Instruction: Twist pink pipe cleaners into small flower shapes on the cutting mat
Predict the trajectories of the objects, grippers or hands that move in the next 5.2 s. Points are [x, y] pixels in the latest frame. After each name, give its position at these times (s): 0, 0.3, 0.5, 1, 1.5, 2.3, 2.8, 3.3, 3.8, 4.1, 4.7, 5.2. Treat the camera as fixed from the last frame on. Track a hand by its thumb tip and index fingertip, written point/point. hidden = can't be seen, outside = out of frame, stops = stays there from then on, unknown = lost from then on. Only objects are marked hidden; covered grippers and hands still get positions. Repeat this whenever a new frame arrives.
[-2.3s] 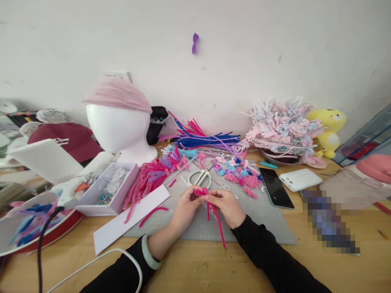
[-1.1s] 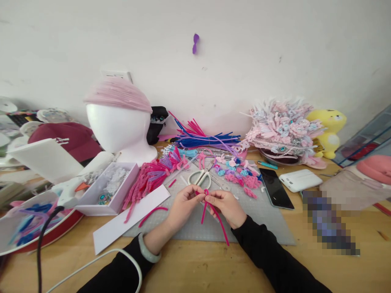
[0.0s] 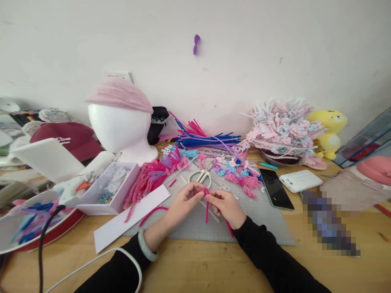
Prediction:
hot pink pipe cleaner: [206, 194] [205, 194] [205, 194] [204, 197] [204, 203] [203, 201] [204, 202] [208, 193] [204, 193] [206, 194] [210, 197] [211, 200]
left hand: [204, 193]/[206, 190] [205, 192]/[204, 193] [205, 194]/[203, 194] [211, 199]/[206, 198] [204, 194]/[203, 208] [202, 190]/[201, 205] [206, 197]/[204, 205] [208, 196]/[209, 198] [207, 196]/[207, 203] [211, 198]/[208, 206] [212, 198]/[213, 206] [212, 199]/[212, 204]
right hand: [206, 195]/[207, 201] [207, 196]/[207, 202] [207, 194]/[208, 201] [206, 193]/[206, 199] [206, 201]/[209, 207] [206, 200]/[207, 206] [207, 197]/[208, 206] [213, 190]/[210, 195] [208, 194]/[208, 197] [209, 196]/[211, 199] [209, 192]/[209, 194] [212, 190]/[213, 195]

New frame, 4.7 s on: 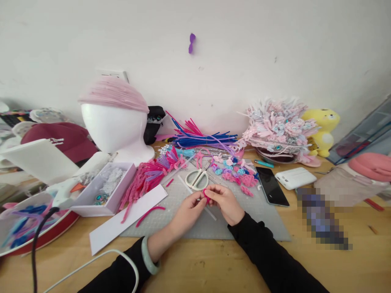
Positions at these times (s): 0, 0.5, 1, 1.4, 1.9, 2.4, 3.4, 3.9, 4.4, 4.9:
left hand: [208, 197]/[210, 205] [209, 197]/[208, 203] [210, 201]/[209, 201] [203, 200]/[206, 204] [206, 203]/[210, 205] [199, 196]/[196, 203] [202, 194]/[202, 192] [203, 195]/[201, 192] [198, 195]/[201, 195] [198, 196]/[202, 198]
right hand: [206, 191]/[205, 193] [209, 189]/[209, 194] [205, 192]/[206, 193] [204, 194]/[203, 197] [207, 192]/[207, 194] [201, 200]/[201, 201] [201, 195]/[201, 199] [202, 193]/[202, 201] [201, 197]/[203, 204] [200, 198]/[204, 208]

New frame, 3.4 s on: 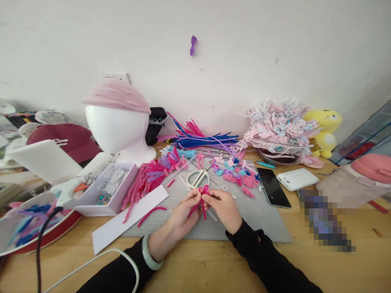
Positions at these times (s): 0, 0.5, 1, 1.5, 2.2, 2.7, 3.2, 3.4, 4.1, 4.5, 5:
left hand: [203, 195]/[203, 193] [204, 196]/[202, 193] [199, 196]/[202, 196] [199, 197]/[203, 199] [195, 200]/[203, 199] [203, 195]/[197, 205] [204, 196]/[203, 200] [204, 197]/[203, 196] [203, 193]/[202, 198] [200, 191]/[199, 192] [204, 201]/[201, 200]
right hand: [202, 196]/[202, 200] [203, 194]/[203, 202] [202, 198]/[204, 205] [201, 199]/[205, 209] [203, 202]/[205, 207] [201, 202]/[205, 210] [202, 201]/[208, 209] [202, 202]/[207, 210] [202, 203]/[208, 212] [208, 195]/[202, 204] [203, 202]/[204, 213]

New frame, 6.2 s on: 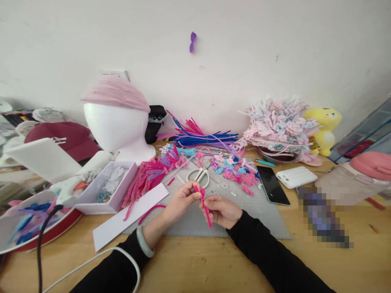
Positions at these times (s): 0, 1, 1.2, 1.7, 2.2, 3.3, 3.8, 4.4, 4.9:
hot pink pipe cleaner: [202, 196] [202, 193] [200, 192] [205, 186] [199, 189] [197, 192] stops
left hand: [203, 193]/[200, 194] [204, 194]/[203, 196] [203, 189]/[201, 195] [204, 193]/[205, 186] [201, 186]/[199, 191] [198, 185]/[196, 191] [195, 192]/[200, 190] [198, 189]/[197, 190] [199, 184]/[197, 195]
right hand: [203, 202]/[200, 208] [205, 196]/[203, 203] [201, 199]/[202, 204] [207, 192]/[212, 199] [202, 198]/[205, 202] [203, 198]/[199, 200] [206, 196]/[206, 199] [201, 199]/[199, 200] [206, 196]/[200, 196]

